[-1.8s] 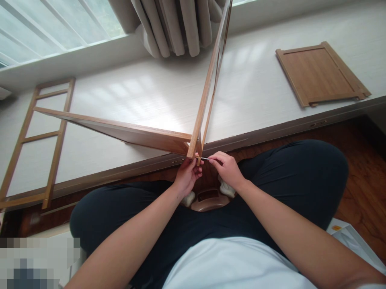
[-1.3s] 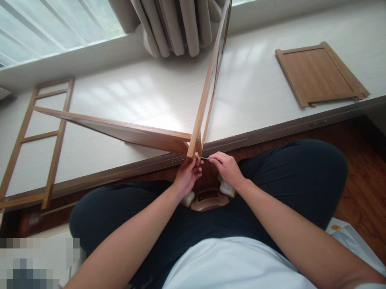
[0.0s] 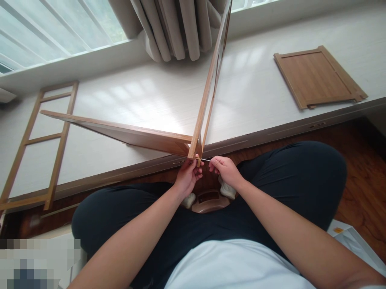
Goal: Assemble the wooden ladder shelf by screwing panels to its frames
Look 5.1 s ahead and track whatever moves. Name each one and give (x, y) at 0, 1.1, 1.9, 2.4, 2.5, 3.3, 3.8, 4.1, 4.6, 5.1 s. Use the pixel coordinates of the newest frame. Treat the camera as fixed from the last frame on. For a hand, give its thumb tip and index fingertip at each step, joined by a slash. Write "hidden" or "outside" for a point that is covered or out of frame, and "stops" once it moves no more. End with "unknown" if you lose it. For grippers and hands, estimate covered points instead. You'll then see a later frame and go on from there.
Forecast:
small metal screwdriver: (207, 161) (207, 161) (208, 160) (208, 160) (208, 160) (207, 160) (207, 161) (207, 161) (207, 147) (202, 145)
left hand: (199, 159)/(198, 158) (198, 159)/(197, 157) (198, 158)/(197, 157) (198, 159)/(197, 157) (198, 159)/(197, 157) (198, 159)/(197, 157) (197, 158)/(196, 157) (194, 158)/(193, 157) (188, 161)/(188, 163) (170, 168)/(187, 162)
right hand: (210, 160)/(209, 168) (210, 161)/(209, 166) (210, 161)/(207, 163) (212, 160)/(206, 161) (211, 160)/(206, 161) (210, 160)/(209, 165) (210, 161)/(209, 166) (212, 162)/(210, 164) (216, 151)/(206, 148) (213, 150)/(202, 147)

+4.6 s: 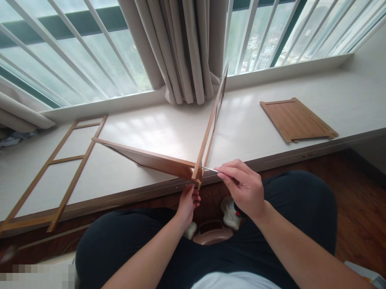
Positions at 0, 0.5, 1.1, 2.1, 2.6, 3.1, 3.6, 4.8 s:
small metal screwdriver: (215, 171) (211, 170) (209, 168) (212, 168) (211, 169) (214, 180) (209, 183) (209, 184)
left hand: (196, 183)/(194, 186) (186, 187)/(198, 184) (194, 170)/(205, 179) (193, 171)/(202, 180) (193, 171)/(202, 179) (179, 180)/(186, 191) (199, 185)/(199, 187) (203, 182)/(201, 183)
right hand: (221, 175)/(214, 172) (219, 174)/(212, 171) (221, 170)/(209, 167) (216, 171)/(211, 171) (215, 173)/(212, 174) (219, 181)/(215, 180) (212, 184)/(208, 184) (212, 186)/(208, 184)

